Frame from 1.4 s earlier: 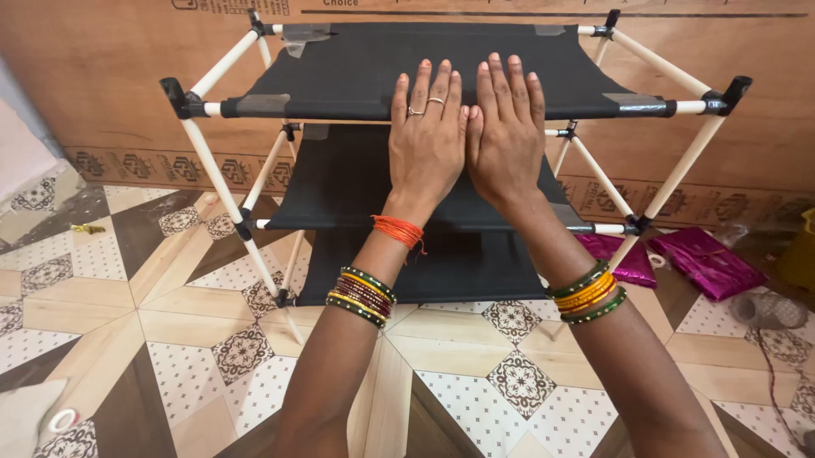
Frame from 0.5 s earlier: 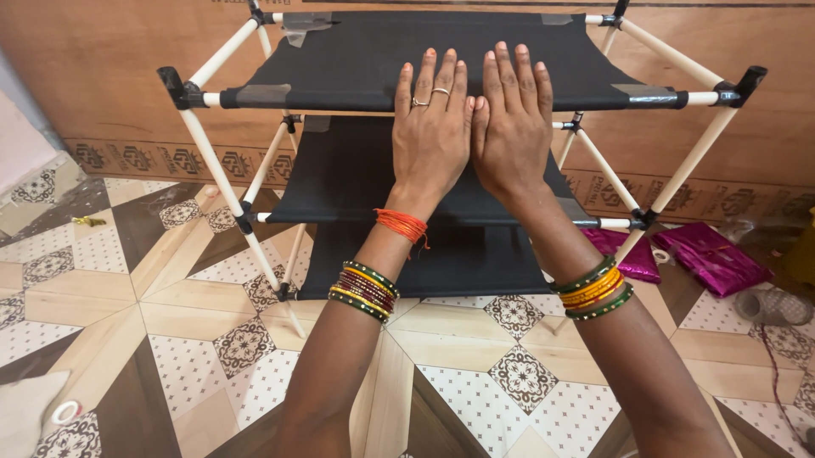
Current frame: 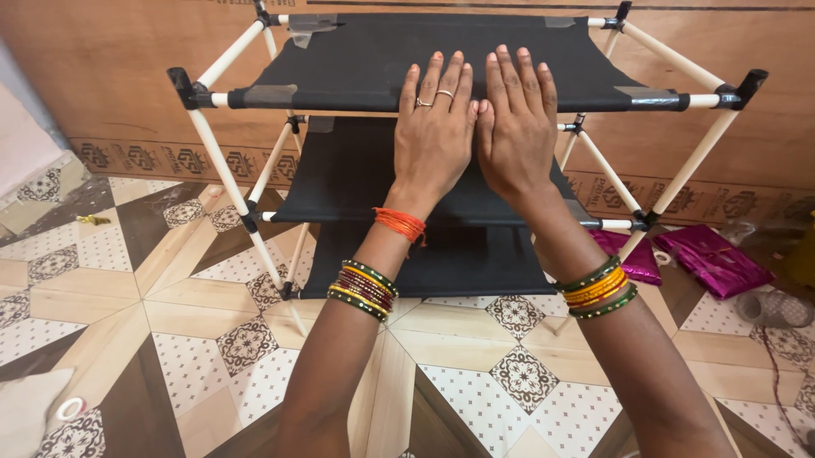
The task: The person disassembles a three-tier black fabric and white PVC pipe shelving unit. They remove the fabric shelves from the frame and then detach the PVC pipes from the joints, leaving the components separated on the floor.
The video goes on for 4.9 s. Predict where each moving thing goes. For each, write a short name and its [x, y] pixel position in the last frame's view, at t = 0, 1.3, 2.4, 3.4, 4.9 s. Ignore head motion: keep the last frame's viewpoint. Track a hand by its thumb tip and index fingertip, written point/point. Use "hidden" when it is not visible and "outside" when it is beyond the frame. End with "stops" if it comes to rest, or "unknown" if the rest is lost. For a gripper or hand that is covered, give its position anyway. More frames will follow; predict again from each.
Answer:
white PVC pipe rack frame: [446, 172] [474, 186] [484, 187] [482, 188] [473, 186]
black fabric shelf with tape patches: [436, 61] [486, 69] [497, 71] stops
left hand: [477, 102]/[464, 66] [260, 82]/[264, 113] [314, 79]/[309, 125] [306, 62]/[303, 125] [298, 66]/[300, 124]
right hand: [486, 101]/[496, 58] [476, 127]/[457, 83] [326, 136]/[333, 128] [323, 123]/[329, 114] [311, 127]/[332, 125]

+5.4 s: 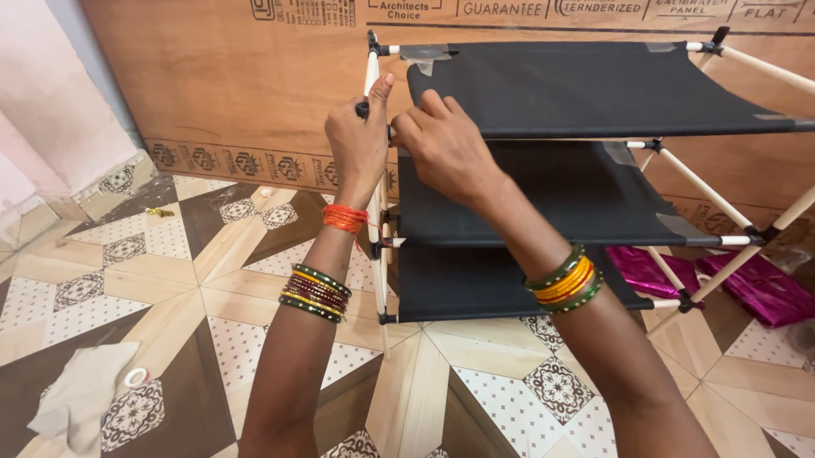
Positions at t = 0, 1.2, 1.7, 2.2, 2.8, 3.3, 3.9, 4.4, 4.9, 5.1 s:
white PVC pipe rack frame: [545, 195] [539, 193] [540, 193] [538, 194] [534, 198] [542, 198] [534, 198] [500, 198] [500, 199] [490, 197]
black fabric shelf with tape patches: [573, 89] [566, 88] [566, 89] [569, 89] [566, 92] [571, 95] [569, 95] [536, 94] [528, 93] [519, 89]
left hand: [388, 76]/[377, 131] [387, 66]/[378, 122] [387, 72]/[374, 128] [386, 73]/[375, 125] [384, 71]/[372, 126] [374, 68]/[376, 116] [363, 65]/[364, 121] [291, 57]/[310, 100] [363, 52]/[342, 58] [518, 111]/[491, 104]
right hand: [399, 139]/[407, 135] [393, 123]/[407, 112] [392, 130]/[408, 121] [394, 123]/[410, 125] [388, 130]/[408, 128] [410, 131]/[386, 112] [394, 138]/[388, 126] [489, 165]/[485, 105] [556, 149]/[598, 143] [527, 141]/[566, 139]

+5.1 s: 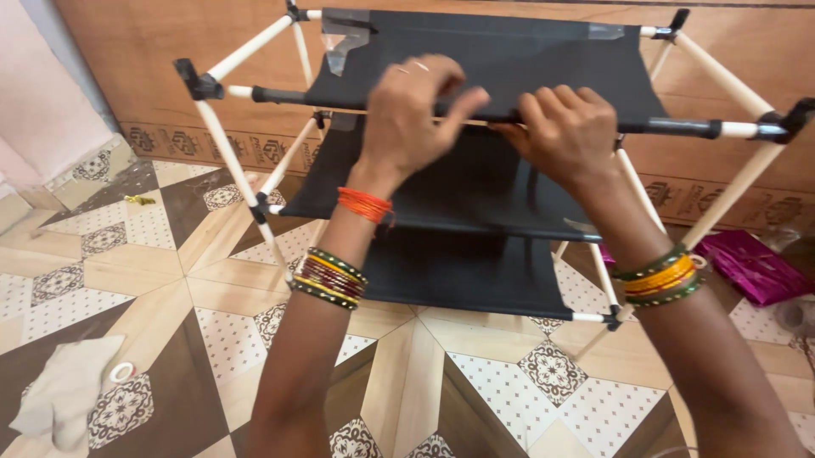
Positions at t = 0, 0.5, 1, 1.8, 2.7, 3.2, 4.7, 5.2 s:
white PVC pipe rack frame: [458, 181] [441, 184] [434, 184] [408, 180] [408, 178] [408, 184] [408, 185] [414, 182]
black fabric shelf with tape patches: [484, 69] [463, 76] [480, 84] [465, 91] [473, 82] [471, 90] [455, 87] [446, 99]
left hand: [481, 91]/[454, 84] [461, 124]/[458, 106] [479, 138]/[483, 99] [591, 153]/[571, 130] [581, 136]/[559, 130] [581, 121]/[572, 123] [546, 128]/[534, 117] [522, 209]/[521, 194]
right hand: [496, 123]/[534, 120] [565, 144]/[583, 89] [708, 67]/[688, 76] [607, 102]/[611, 124] [599, 96]/[600, 125] [613, 86]/[614, 127] [643, 86]/[641, 120] [688, 104]/[634, 119]

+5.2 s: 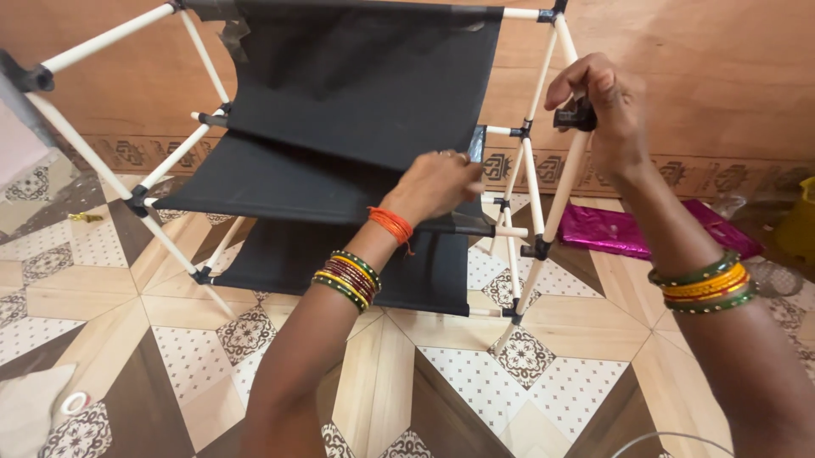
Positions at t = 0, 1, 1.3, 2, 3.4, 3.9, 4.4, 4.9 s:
white PVC pipe rack frame: [354, 172] [356, 176] [378, 198] [384, 192] [436, 179] [442, 178] [437, 177] [436, 174]
black fabric shelf with rods: [337, 184] [332, 188] [337, 206] [329, 195] [394, 177] [401, 173] [397, 175] [393, 176]
left hand: [474, 193]/[472, 179] [424, 234]/[412, 219] [464, 224]/[455, 210] [134, 198]/[122, 197] [270, 181]/[281, 211] [271, 175]/[280, 201] [264, 170]/[270, 202] [266, 172]/[273, 203]
right hand: [606, 79]/[564, 97] [592, 86]/[580, 90] [609, 78]/[600, 57] [467, 204]/[453, 193] [298, 223]/[305, 209] [292, 211]/[310, 203] [286, 215]/[282, 207] [277, 209]/[288, 203]

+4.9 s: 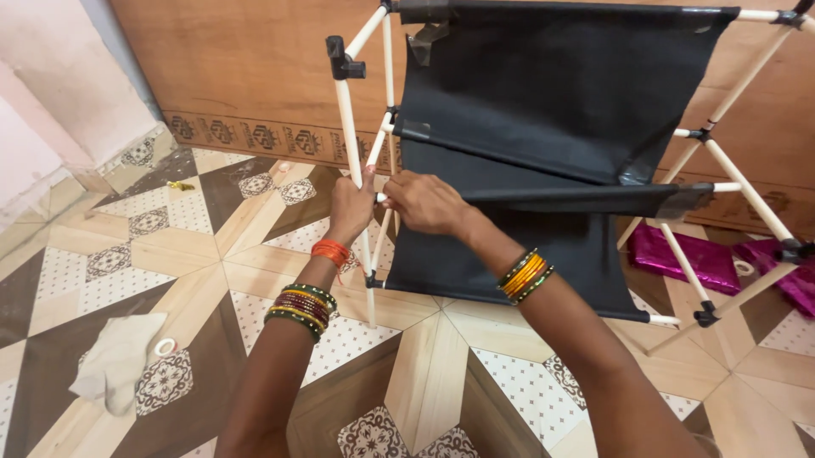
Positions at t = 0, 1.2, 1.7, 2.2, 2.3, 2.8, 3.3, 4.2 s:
white PVC pipe rack frame: [541, 183] [544, 183] [542, 182] [541, 184] [539, 183] [538, 182] [533, 188] [520, 189]
black fabric shelf with rods: [522, 184] [528, 190] [525, 185] [525, 192] [523, 191] [517, 201] [505, 216] [554, 247]
left hand: [373, 166]/[373, 195] [371, 163]/[372, 193] [369, 167]/[373, 184] [367, 164]/[370, 181] [367, 164]/[371, 184] [360, 167]/[365, 176] [347, 184]/[347, 177] [359, 156]/[344, 147]
right hand: [385, 204]/[395, 198] [382, 206]/[389, 203] [386, 203]/[385, 202] [390, 206]/[383, 190] [391, 206]/[382, 187] [414, 201]/[413, 190] [392, 249]/[381, 223] [711, 114]/[727, 91]

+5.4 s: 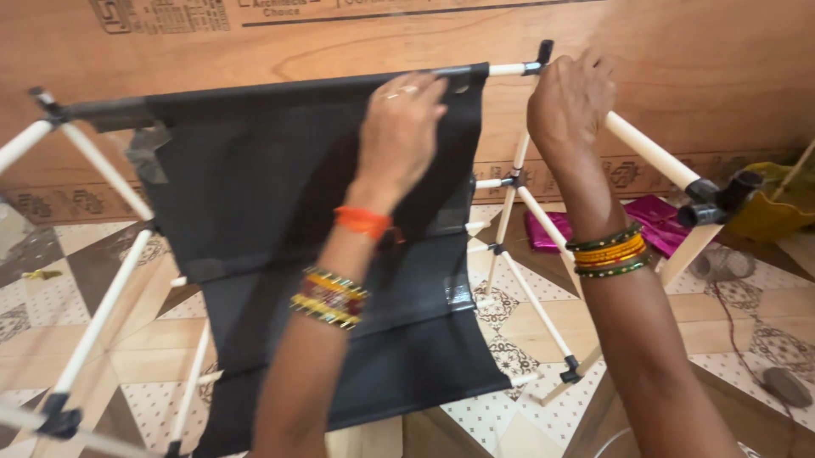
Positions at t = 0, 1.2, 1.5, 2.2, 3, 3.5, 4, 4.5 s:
white PVC pipe rack frame: [350, 242] [353, 254] [336, 258] [347, 254] [342, 260] [345, 256] [341, 264] [345, 268]
black fabric shelf with tape patches: [312, 172] [317, 184] [307, 188] [315, 187] [307, 190] [305, 182] [305, 192] [305, 195]
left hand: [440, 106]/[440, 82] [522, 78]/[507, 78] [518, 79]/[507, 74] [522, 84]/[507, 82] [521, 82]/[512, 83] [531, 83]/[506, 94] [523, 79]/[521, 74] [524, 83]/[520, 82]
right hand: [556, 80]/[562, 83] [537, 71]/[558, 67] [545, 63]/[558, 58] [540, 66]/[554, 59] [549, 66]/[563, 60] [541, 62]/[559, 66] [547, 55]/[566, 61] [546, 60]/[566, 63]

